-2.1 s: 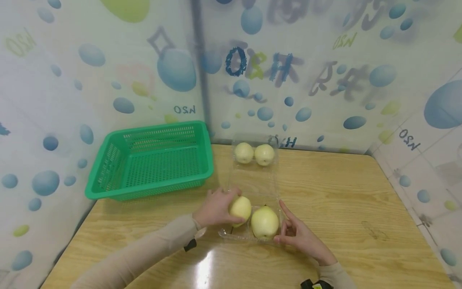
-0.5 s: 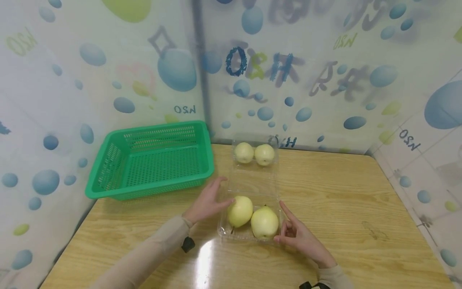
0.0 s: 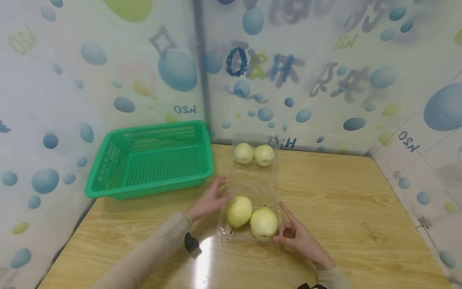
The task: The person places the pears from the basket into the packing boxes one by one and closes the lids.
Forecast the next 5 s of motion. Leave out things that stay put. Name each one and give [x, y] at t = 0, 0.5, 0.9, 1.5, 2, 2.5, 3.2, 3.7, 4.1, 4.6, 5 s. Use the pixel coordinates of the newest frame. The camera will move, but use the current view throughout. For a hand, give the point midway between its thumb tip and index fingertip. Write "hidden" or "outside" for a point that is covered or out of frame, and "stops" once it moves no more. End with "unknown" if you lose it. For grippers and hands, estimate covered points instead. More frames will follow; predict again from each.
left hand: [227, 186] [227, 186] [226, 185] [226, 182] [224, 178] [224, 181] [225, 184] [225, 183] [226, 180] [226, 175] [226, 175]
right hand: [274, 220] [276, 215] [281, 204] [279, 188] [274, 185] [274, 185] [276, 186] [276, 185] [277, 182] [277, 178] [278, 178]

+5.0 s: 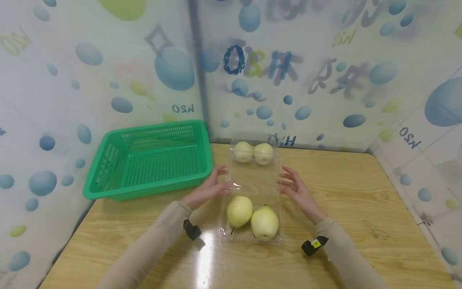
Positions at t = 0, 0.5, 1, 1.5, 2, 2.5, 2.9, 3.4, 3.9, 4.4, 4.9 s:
clear plastic clamshell box: [252, 205] [252, 205] [252, 206] [252, 207] [252, 208] [252, 211] [252, 213] stops
left hand: [225, 174] [223, 176] [221, 178] [220, 181] [217, 184] [215, 186] [215, 189] [216, 193] [215, 197] [215, 203] [216, 205]
right hand: [278, 177] [280, 178] [282, 182] [284, 187] [285, 191] [286, 197] [287, 201] [287, 206] [287, 208] [284, 213] [282, 217]

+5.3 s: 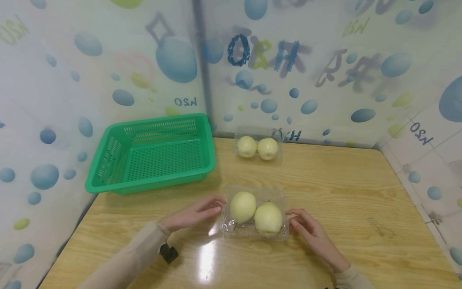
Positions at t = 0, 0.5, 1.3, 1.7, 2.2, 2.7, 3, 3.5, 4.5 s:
clear plastic clamshell box: [256, 213] [255, 212] [257, 201] [258, 195] [258, 191] stops
yellow pear: [243, 206] [243, 206] [245, 195] [246, 188] stops
yellow pear: [269, 218] [268, 218] [270, 206] [271, 199] stops
left hand: [219, 207] [222, 209] [225, 198] [227, 190] stops
right hand: [286, 218] [282, 220] [281, 204] [281, 196] [281, 193] stops

